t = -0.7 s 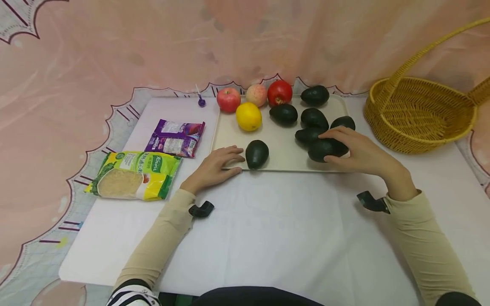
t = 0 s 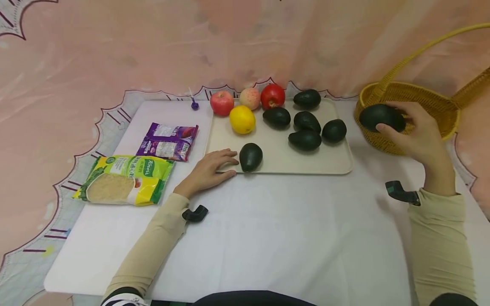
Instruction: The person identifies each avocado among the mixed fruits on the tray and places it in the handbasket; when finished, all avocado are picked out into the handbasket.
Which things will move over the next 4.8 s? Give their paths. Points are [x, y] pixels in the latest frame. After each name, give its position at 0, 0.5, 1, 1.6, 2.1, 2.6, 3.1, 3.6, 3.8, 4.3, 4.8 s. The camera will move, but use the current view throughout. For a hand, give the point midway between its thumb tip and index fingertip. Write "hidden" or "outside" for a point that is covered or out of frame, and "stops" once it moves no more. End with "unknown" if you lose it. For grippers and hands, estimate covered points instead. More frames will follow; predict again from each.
dark green avocado: [381, 118] [402, 125] [394, 130] [394, 129] [395, 131] stops
dark green avocado: [334, 131] [334, 131] [334, 131] [334, 131] [334, 131] [334, 131] [334, 131] [338, 134] [339, 135] [342, 133] [364, 120]
right hand: [376, 117] [400, 118] [393, 127] [386, 123] [369, 122] [347, 127] [333, 132] [333, 135] [332, 136] [333, 132] [354, 120]

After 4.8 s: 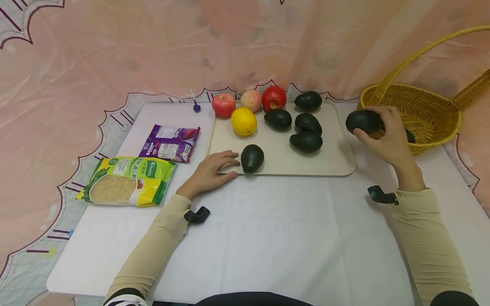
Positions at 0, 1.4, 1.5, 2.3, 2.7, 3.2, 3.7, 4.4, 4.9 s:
dark green avocado: [364, 122] [419, 120] [420, 121] [414, 123] [410, 125] [408, 126] stops
right hand: [355, 122] [415, 113] [416, 113] [412, 118] [410, 120] [409, 120] [403, 113] [370, 106] [330, 119]

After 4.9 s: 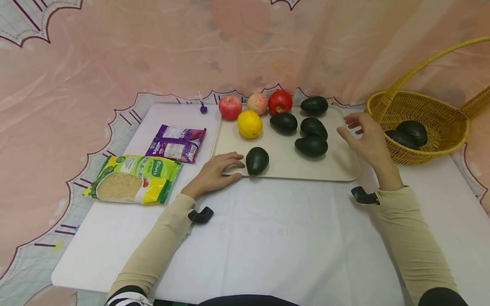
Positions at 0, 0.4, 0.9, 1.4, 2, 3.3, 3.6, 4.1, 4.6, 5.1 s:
dark green avocado: [311, 146] [311, 146] [311, 147] [323, 139] [354, 124] [406, 117] [407, 118] [396, 118] [391, 118] [389, 119]
right hand: [336, 124] [314, 139] [306, 148] [318, 139] [352, 123] [408, 114] [408, 115] [396, 113] [388, 109] [384, 112]

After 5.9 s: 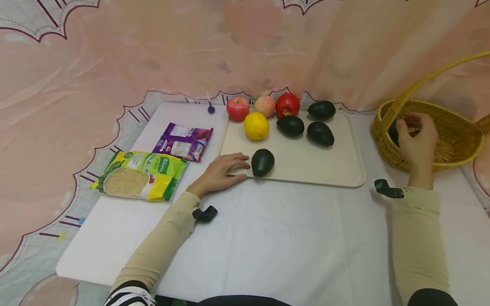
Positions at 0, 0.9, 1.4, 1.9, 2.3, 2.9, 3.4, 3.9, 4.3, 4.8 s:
right hand: [397, 115] [356, 118] [322, 126] [291, 139] [272, 149] [267, 161] [261, 162] [254, 164] [254, 164] [257, 160]

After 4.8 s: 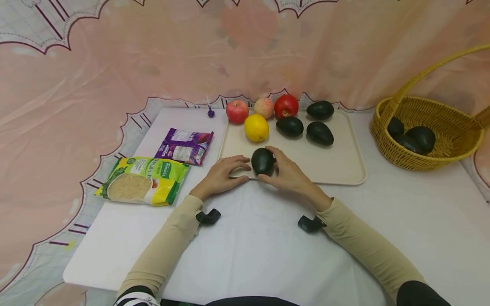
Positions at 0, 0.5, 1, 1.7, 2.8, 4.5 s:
dark green avocado: [263, 162] [275, 150] [282, 147] [302, 137] [354, 124] [430, 123]
right hand: [257, 161] [269, 149] [277, 138] [294, 134] [348, 119] [428, 122]

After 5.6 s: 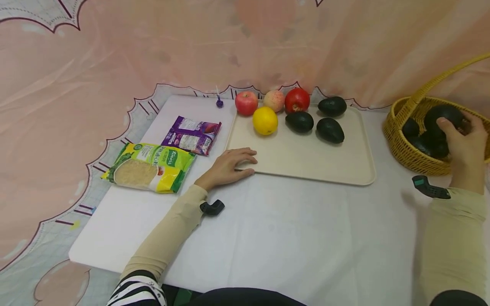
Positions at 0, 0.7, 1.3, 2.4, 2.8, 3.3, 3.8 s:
dark green avocado: [443, 120] [432, 113] [430, 118] hidden hidden [429, 121] [429, 121]
right hand: [441, 116] [427, 105] [431, 114] [425, 108] [415, 109] [380, 115] [348, 118]

